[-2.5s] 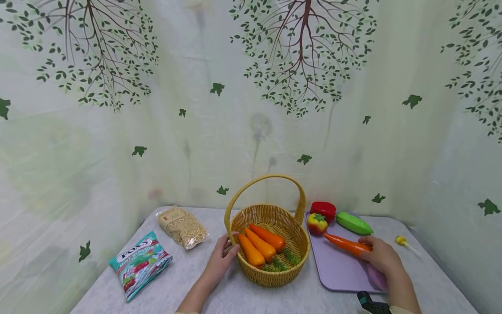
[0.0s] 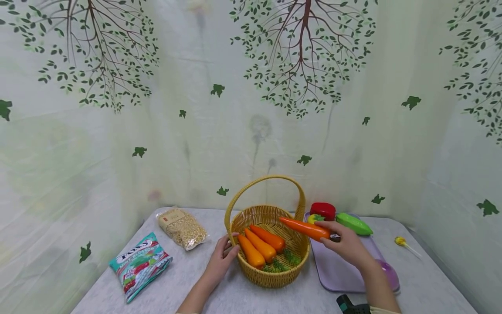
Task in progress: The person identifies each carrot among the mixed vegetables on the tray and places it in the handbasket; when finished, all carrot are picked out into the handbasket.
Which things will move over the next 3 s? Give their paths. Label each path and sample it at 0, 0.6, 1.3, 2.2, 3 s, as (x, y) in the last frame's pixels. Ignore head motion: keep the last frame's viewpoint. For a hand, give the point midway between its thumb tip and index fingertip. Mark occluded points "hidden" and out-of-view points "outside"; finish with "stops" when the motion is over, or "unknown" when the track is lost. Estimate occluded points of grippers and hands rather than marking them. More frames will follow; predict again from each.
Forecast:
orange carrot: (306, 229) (292, 229) (276, 226) (270, 226) (271, 229)
right hand: (310, 231) (294, 231) (278, 229) (270, 226) (273, 218)

